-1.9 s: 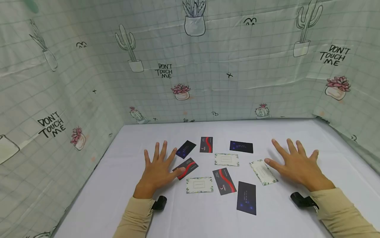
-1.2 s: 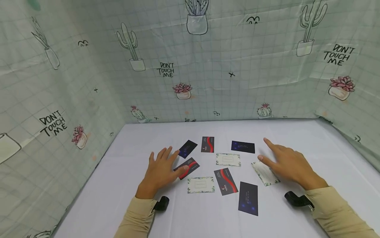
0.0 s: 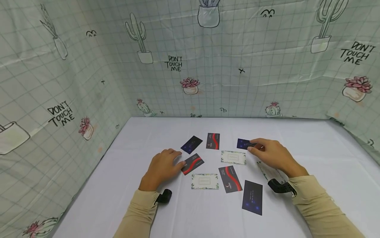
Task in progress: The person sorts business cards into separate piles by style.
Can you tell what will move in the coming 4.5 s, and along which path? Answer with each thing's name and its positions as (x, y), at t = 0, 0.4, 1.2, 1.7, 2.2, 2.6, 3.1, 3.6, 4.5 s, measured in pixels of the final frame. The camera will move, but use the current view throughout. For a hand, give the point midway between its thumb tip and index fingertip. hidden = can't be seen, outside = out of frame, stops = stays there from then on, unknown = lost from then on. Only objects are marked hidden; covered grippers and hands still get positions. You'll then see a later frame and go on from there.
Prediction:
left hand: (185, 158) (185, 160) (187, 162) (187, 164) (188, 167) (188, 167) (188, 166) (189, 166) (190, 163)
right hand: (249, 145) (237, 144) (214, 146) (208, 151) (205, 159) (204, 161) (203, 160) (203, 159) (202, 155)

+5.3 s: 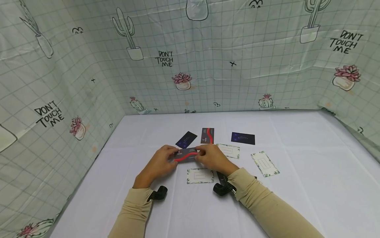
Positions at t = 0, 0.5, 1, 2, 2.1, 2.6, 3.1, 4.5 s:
left hand: (180, 155) (177, 156) (178, 156) (178, 151) (179, 152) (189, 155) (208, 166) (224, 178)
right hand: (197, 152) (194, 155) (195, 155) (209, 155) (213, 154) (225, 155) (225, 158) (225, 160)

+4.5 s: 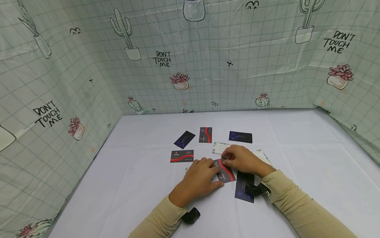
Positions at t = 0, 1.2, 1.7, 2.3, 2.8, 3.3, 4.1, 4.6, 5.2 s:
gray business card with red wave: (224, 171) (225, 171) (224, 170) (216, 162) (211, 156) (206, 151) (191, 145) (183, 144) (180, 149)
left hand: (222, 177) (222, 174) (223, 173) (219, 165) (210, 159) (202, 152) (185, 144) (176, 143) (174, 146)
right hand: (223, 159) (225, 157) (226, 156) (224, 152) (220, 151) (217, 148) (205, 146) (195, 140) (194, 148)

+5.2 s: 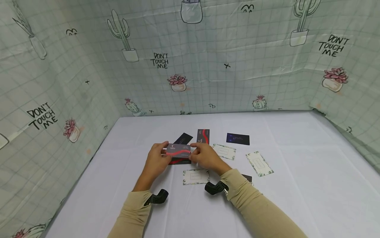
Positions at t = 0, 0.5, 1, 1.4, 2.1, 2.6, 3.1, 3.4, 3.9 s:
gray business card with red wave: (178, 151) (178, 155) (178, 156) (179, 157) (181, 158) (181, 158) (179, 160) (174, 157) (174, 157)
left hand: (171, 148) (172, 151) (174, 155) (174, 156) (175, 158) (174, 157) (174, 157) (176, 153) (190, 147)
right hand: (192, 150) (192, 153) (192, 155) (192, 156) (192, 156) (192, 157) (192, 157) (192, 156) (201, 145)

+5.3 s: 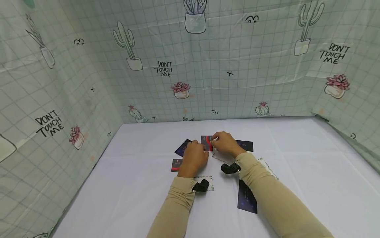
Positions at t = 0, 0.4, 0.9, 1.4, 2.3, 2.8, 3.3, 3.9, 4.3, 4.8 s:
gray business card with red wave: (207, 143) (207, 143) (207, 145) (207, 146) (208, 146) (208, 145) (209, 144) (208, 145) (204, 146) (199, 149)
left hand: (206, 150) (207, 151) (206, 151) (205, 150) (204, 151) (204, 149) (204, 147) (201, 145) (195, 143) (190, 146)

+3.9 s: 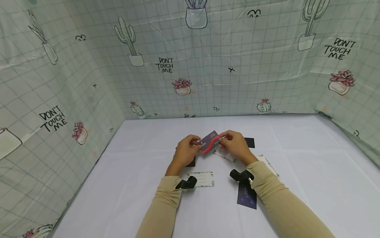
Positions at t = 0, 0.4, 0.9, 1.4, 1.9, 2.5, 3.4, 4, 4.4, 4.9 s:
gray business card with red wave: (209, 142) (205, 142) (200, 145) (194, 149) (186, 153) (184, 158) stops
left hand: (202, 142) (196, 140) (191, 143) (186, 148) (179, 152) (176, 157) stops
right hand: (220, 138) (216, 139) (211, 141) (205, 147) (198, 152) (196, 157) stops

